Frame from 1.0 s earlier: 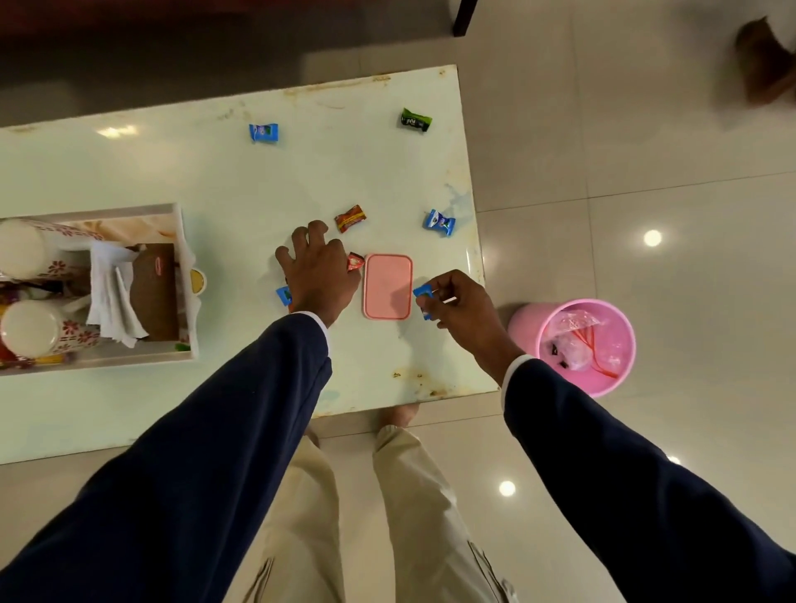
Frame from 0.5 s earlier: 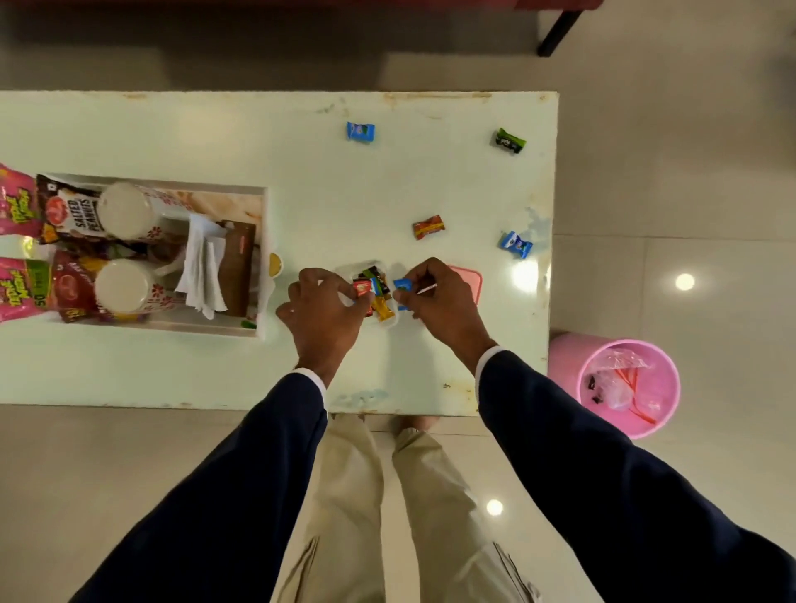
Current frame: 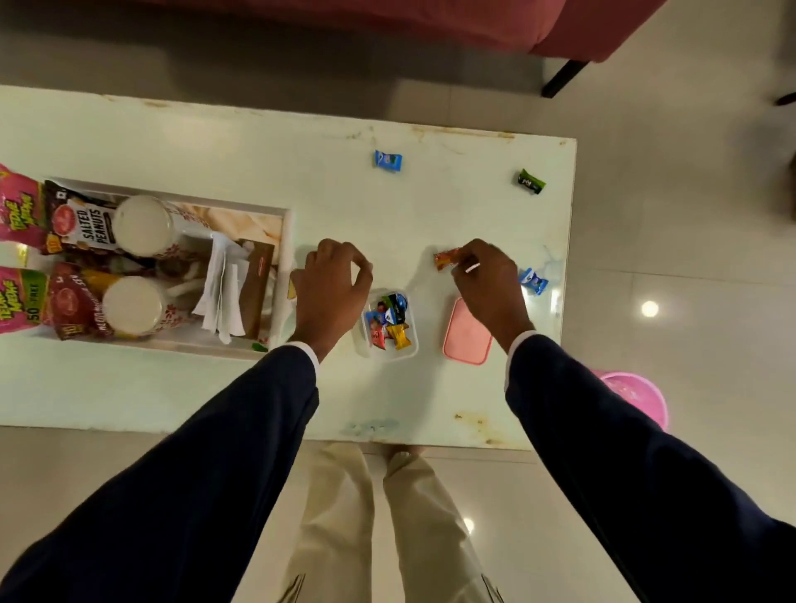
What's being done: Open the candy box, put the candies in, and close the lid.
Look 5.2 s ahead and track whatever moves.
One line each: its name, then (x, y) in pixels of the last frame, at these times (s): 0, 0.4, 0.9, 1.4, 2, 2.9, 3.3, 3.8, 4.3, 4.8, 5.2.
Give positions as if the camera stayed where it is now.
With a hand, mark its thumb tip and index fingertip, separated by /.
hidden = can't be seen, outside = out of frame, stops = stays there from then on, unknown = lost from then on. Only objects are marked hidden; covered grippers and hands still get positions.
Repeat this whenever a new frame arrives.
pink plastic lid: (469, 331) (469, 331) (469, 331) (469, 331) (469, 331) (469, 331) (469, 331) (469, 331) (469, 331) (469, 325) (432, 336)
orange-brown wrapped candy: (446, 257) (448, 258) (452, 291) (400, 331) (401, 333) (401, 333) hidden hidden hidden hidden hidden
light blue wrapped candy: (388, 160) (388, 160) (389, 188) (378, 328) (390, 349) (390, 349) (390, 349) hidden hidden hidden hidden
blue and white wrapped candy: (534, 281) (534, 281) (534, 281) (534, 281) (534, 281) (543, 384) (539, 382) (422, 343) hidden hidden hidden
green and black wrapped candy: (531, 182) (531, 182) (531, 182) (531, 182) (531, 182) (532, 206) (472, 253) (383, 324) (386, 323) (386, 323) hidden
left hand: (364, 267)/(362, 268) (373, 200)/(379, 166) (388, 189)/(384, 189) (379, 337)/(373, 330) (428, 289)/(439, 293) (531, 214)/(537, 197) (473, 280)/(488, 284) (379, 335)/(379, 322) (380, 317)/(374, 291) (370, 345)/(364, 301) (393, 329)/(389, 306)
right hand: (461, 272)/(454, 263) (445, 264)/(448, 252) (461, 287)/(446, 279) (404, 340)/(407, 327) (522, 303)/(536, 267) (539, 379)/(542, 378) (531, 376)/(537, 377) (413, 352)/(421, 340) (480, 351)/(479, 343) (436, 344)/(495, 328) (429, 357)/(436, 319)

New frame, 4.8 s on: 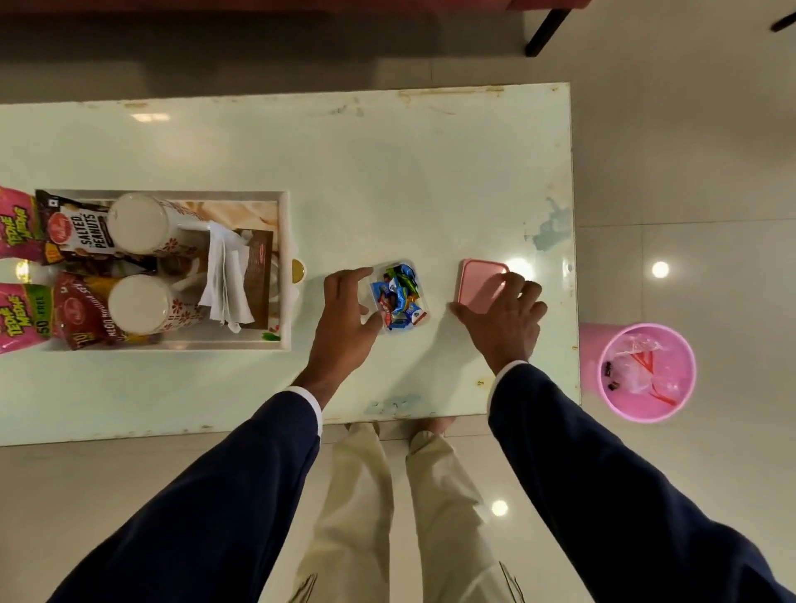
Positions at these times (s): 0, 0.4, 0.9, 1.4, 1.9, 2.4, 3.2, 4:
pink plastic lid: (480, 287) (444, 294) (394, 313) (398, 296) (401, 296) (401, 296) (391, 292) (334, 271)
clear plastic candy box: (398, 296) (398, 296) (398, 296) (399, 300) (403, 300) (403, 299) (392, 295) (340, 273)
left hand: (382, 317)/(370, 273) (403, 293)/(396, 271) (370, 311)/(361, 283) (380, 299)/(364, 278) (379, 307)/(369, 278) (386, 316)/(369, 257) (365, 295)/(347, 248) (303, 299)/(303, 247)
right hand: (449, 310)/(507, 287) (444, 314)/(446, 278) (406, 299)/(419, 288) (411, 284)/(422, 268) (409, 283)/(417, 272) (416, 282)/(424, 296) (400, 283)/(409, 278) (349, 271)/(360, 271)

